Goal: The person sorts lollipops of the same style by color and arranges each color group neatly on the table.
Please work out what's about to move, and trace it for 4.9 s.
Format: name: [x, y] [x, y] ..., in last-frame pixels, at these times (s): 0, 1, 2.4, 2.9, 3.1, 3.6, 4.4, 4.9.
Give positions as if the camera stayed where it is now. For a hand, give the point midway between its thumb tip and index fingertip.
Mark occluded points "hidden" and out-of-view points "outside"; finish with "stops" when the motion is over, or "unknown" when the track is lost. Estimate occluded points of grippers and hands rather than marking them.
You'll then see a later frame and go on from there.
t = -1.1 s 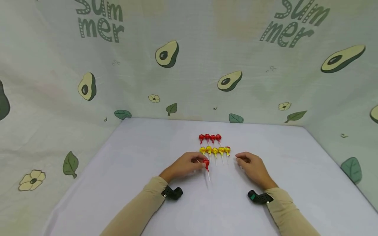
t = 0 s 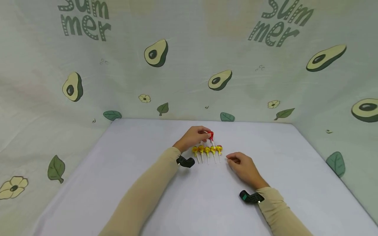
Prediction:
red lollipop: [211, 136] [212, 131] [218, 132] [218, 136] stops
left hand: [213, 134] [213, 130] [219, 130] [219, 134] [219, 134] [219, 135] [213, 130] [205, 136]

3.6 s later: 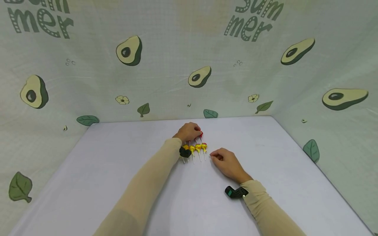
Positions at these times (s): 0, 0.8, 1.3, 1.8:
left hand: [202, 133] [196, 128] [188, 135] [179, 139]

